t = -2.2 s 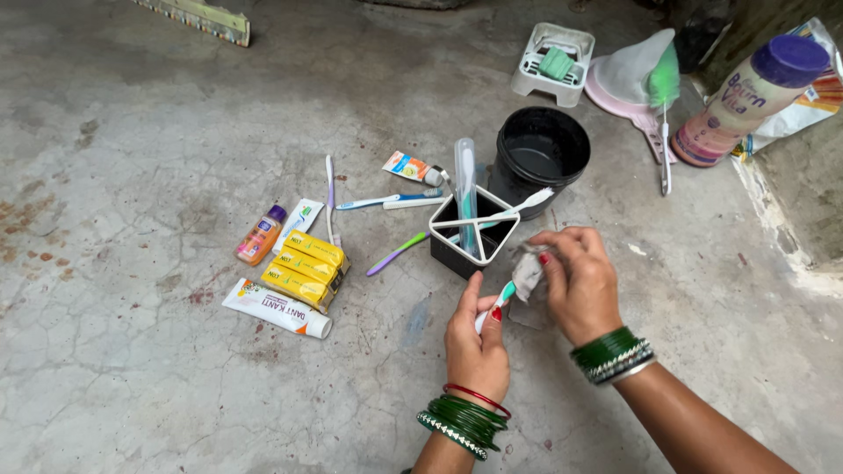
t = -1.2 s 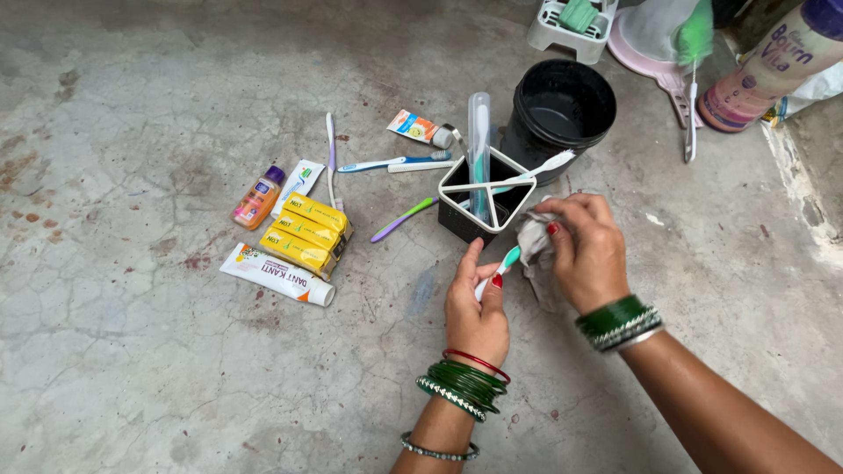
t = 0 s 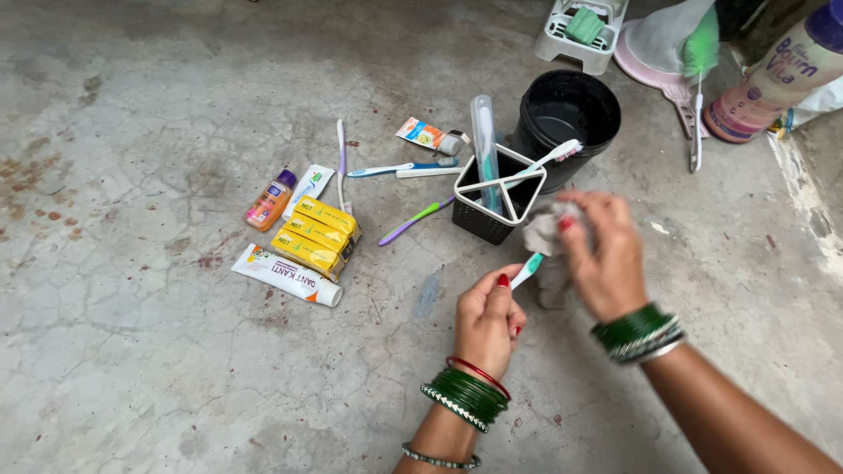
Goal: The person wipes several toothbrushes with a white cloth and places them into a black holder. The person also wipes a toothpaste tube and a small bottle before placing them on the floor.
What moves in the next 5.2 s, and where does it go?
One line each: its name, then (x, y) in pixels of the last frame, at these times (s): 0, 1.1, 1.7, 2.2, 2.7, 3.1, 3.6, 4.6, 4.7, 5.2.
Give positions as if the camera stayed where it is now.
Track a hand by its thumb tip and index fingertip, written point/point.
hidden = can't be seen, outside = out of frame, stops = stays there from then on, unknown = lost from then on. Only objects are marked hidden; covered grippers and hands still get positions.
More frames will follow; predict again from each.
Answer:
white cloth: (548, 237) (516, 265) (530, 291) (574, 257) (535, 298) (543, 297) (540, 297) (516, 267) (546, 292) (557, 290)
white and teal toothbrush: (529, 267) (531, 260) (529, 271) (528, 275) (518, 281) (527, 278) (513, 276) (512, 273) (513, 264) (515, 262)
left hand: (506, 280)/(526, 270) (499, 282)/(519, 296) (506, 288)/(525, 277) (492, 290)/(509, 311) (506, 301)/(510, 296) (518, 297)/(517, 290) (505, 287)/(504, 279) (497, 290)/(503, 277) (487, 285)/(496, 277) (482, 283)/(493, 276)
right hand: (567, 219)/(562, 198) (529, 308)/(513, 285) (550, 265)/(537, 248) (589, 227)/(584, 212) (543, 272)/(524, 254) (568, 274)/(538, 250) (539, 281)/(514, 256) (530, 282)/(506, 260) (551, 257)/(534, 234) (557, 259)/(544, 234)

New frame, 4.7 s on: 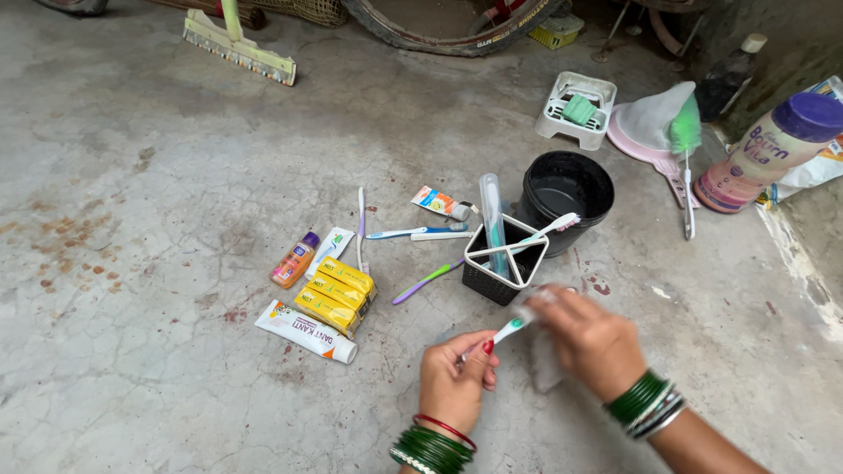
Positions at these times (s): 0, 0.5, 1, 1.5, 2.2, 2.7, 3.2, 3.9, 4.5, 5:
white cloth: (545, 353) (555, 351) (547, 345) (574, 339) (555, 340) (569, 316) (577, 315) (569, 320) (552, 308) (532, 319)
white and teal toothbrush: (514, 325) (516, 323) (515, 316) (511, 322) (506, 313) (486, 256) (501, 244) (514, 243) (505, 290) (505, 290)
purple and green toothbrush: (424, 282) (424, 282) (424, 282) (424, 282) (424, 282) (424, 282) (424, 282) (424, 282) (424, 282) (435, 262)
left hand: (490, 345)/(499, 337) (485, 342)/(495, 336) (484, 328)/(497, 325) (491, 333)/(500, 325) (480, 322)/(494, 324) (453, 259)/(457, 260) (475, 231)/(478, 229) (502, 244)/(503, 220) (452, 303)/(441, 267) (429, 284)/(436, 273)
right hand: (549, 320)/(533, 298) (555, 321)/(541, 298) (550, 321)/(524, 290) (577, 297)/(566, 276) (561, 300)/(543, 278) (585, 271)/(575, 249) (600, 272)/(589, 250) (588, 276)/(580, 257) (562, 282)/(573, 252) (542, 298)/(549, 273)

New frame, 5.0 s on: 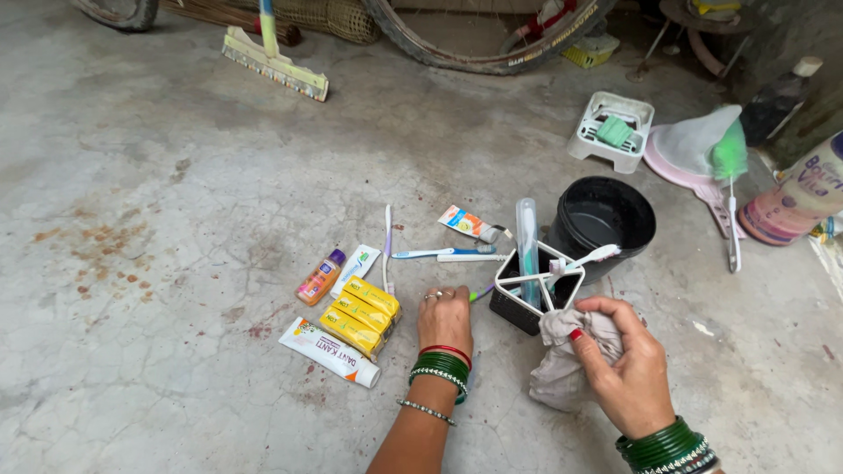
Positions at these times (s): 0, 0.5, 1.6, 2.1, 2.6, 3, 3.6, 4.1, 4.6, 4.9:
white cloth: (566, 355) (483, 329) (493, 383) (512, 388) (486, 355) (445, 383) (472, 387) (445, 378) (444, 382) (482, 401)
purple and green toothbrush: (472, 298) (447, 331) (463, 399) (452, 413) (419, 373) (433, 405) (424, 412) (420, 405) (407, 402) (401, 410)
left hand: (456, 308)/(463, 298) (467, 356)/(459, 331) (446, 340)/(445, 337) (444, 354)/(429, 350) (396, 353)/(387, 361) (414, 372)/(406, 383) (413, 358)/(403, 365) (429, 355)/(416, 354) (429, 350)/(414, 345) (411, 342)/(401, 334)
right hand: (577, 334)/(585, 308) (486, 360)/(494, 303) (485, 400)/(482, 373) (507, 405)/(501, 378) (503, 367)/(491, 331) (467, 382)/(444, 349) (480, 376)/(462, 344) (450, 380)/(431, 338) (448, 374)/(426, 337) (478, 357)/(464, 338)

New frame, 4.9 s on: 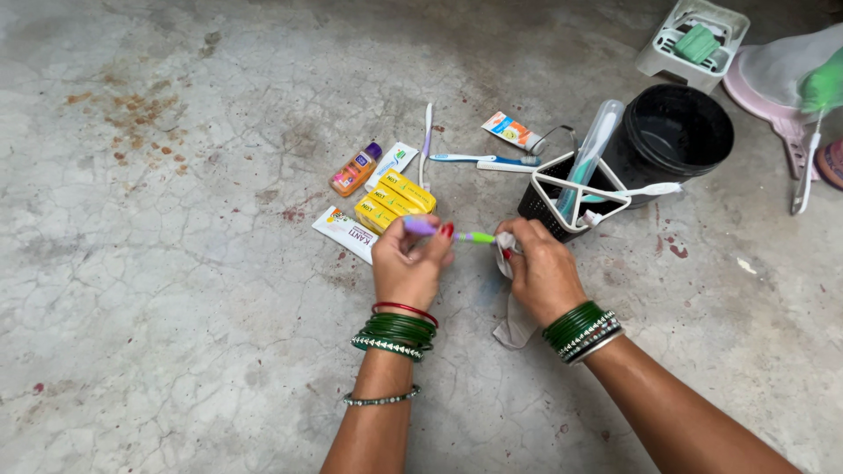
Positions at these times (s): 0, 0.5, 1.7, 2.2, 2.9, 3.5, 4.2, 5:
white cloth: (511, 292) (520, 273) (487, 279) (513, 268) (477, 247) (475, 247) (498, 256) (504, 253)
left hand: (446, 230)/(437, 222) (447, 234)/(447, 226) (461, 243)/(461, 228) (435, 228)/(437, 226) (447, 234)/(452, 228) (447, 247)/(456, 241) (422, 243)/(436, 239) (422, 242)/(427, 242)
right hand: (513, 252)/(501, 232) (522, 249)/(517, 207) (484, 257)/(473, 224) (516, 258)/(511, 233) (482, 259)/(478, 230) (483, 255)/(472, 225) (498, 247)/(494, 227) (506, 240)/(501, 226)

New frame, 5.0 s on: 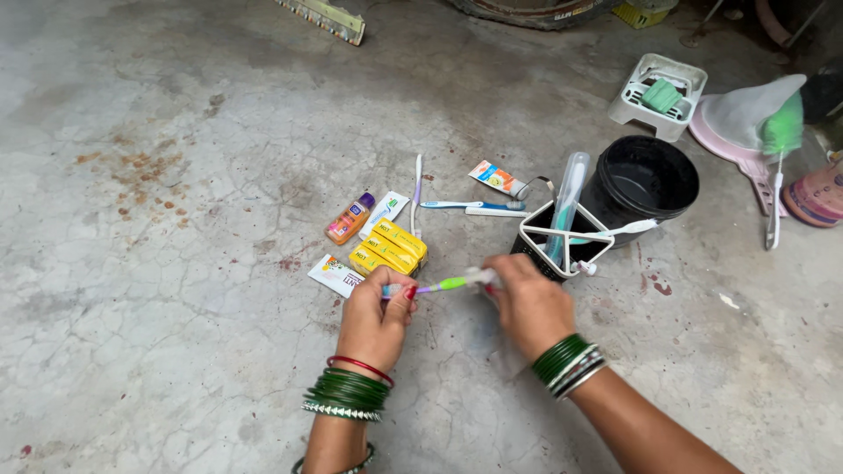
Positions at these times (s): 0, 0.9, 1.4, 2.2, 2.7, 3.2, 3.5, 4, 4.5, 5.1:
white cloth: (489, 296) (466, 284) (448, 298) (486, 286) (488, 281) (606, 288) (620, 275) (611, 269) (611, 269) (561, 278)
purple and green toothbrush: (443, 286) (446, 288) (448, 291) (443, 282) (451, 277) (474, 220) (511, 217) (525, 192) (537, 204) (529, 215)
left hand: (409, 289)/(414, 289) (421, 295)/(428, 294) (422, 295)/(429, 293) (408, 283)/(420, 281) (416, 276)/(426, 274) (428, 209)/(436, 212) (487, 194)/(481, 186) (498, 179)/(501, 174) (530, 190)/(520, 169) (473, 208)/(474, 180)
right hand: (490, 284)/(485, 270) (481, 297)/(475, 270) (462, 303)/(448, 280) (495, 295)/(490, 273) (499, 289)/(493, 268) (610, 268)/(611, 246) (628, 247)/(634, 231) (620, 243)/(624, 226) (616, 245)/(623, 228) (560, 261)/(564, 243)

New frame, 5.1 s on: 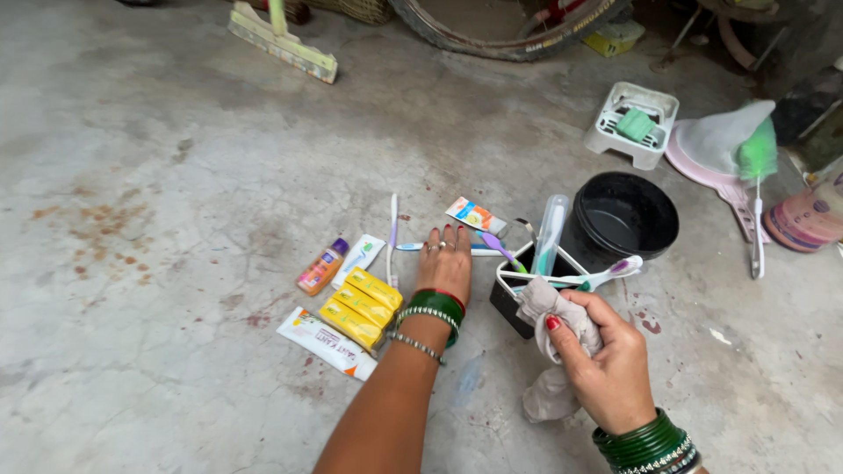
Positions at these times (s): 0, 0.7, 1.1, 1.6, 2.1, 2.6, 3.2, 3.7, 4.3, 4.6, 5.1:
white cloth: (553, 342) (554, 349) (518, 378) (498, 382) (497, 372) (503, 386) (446, 330) (415, 362) (494, 368) (443, 336) (433, 358)
blue and white toothbrush: (415, 246) (430, 252) (438, 317) (449, 394) (451, 366) (407, 356) (417, 358) (432, 349) (410, 383) (421, 372) (424, 353)
white toothbrush with green bristles: (485, 253) (478, 241) (464, 289) (450, 328) (434, 342) stops
left hand: (459, 255)/(459, 225) (450, 248)/(453, 247) (443, 323)/(441, 317) (443, 346)/(433, 342) (430, 331)/(411, 302) (369, 342)/(372, 343) (396, 365)/(395, 364) (397, 362)/(398, 361) (387, 360)/(389, 353) (394, 369)/(423, 377) (409, 365)/(426, 387)
right hand: (551, 323)/(554, 302) (550, 333)/(551, 312) (509, 369)/(508, 346) (508, 358)/(503, 334) (488, 374)/(483, 353) (495, 369)/(514, 331) (463, 342)/(447, 314) (431, 398)/(408, 358) (482, 360)/(477, 324) (450, 354)/(442, 319) (446, 397)/(414, 360)

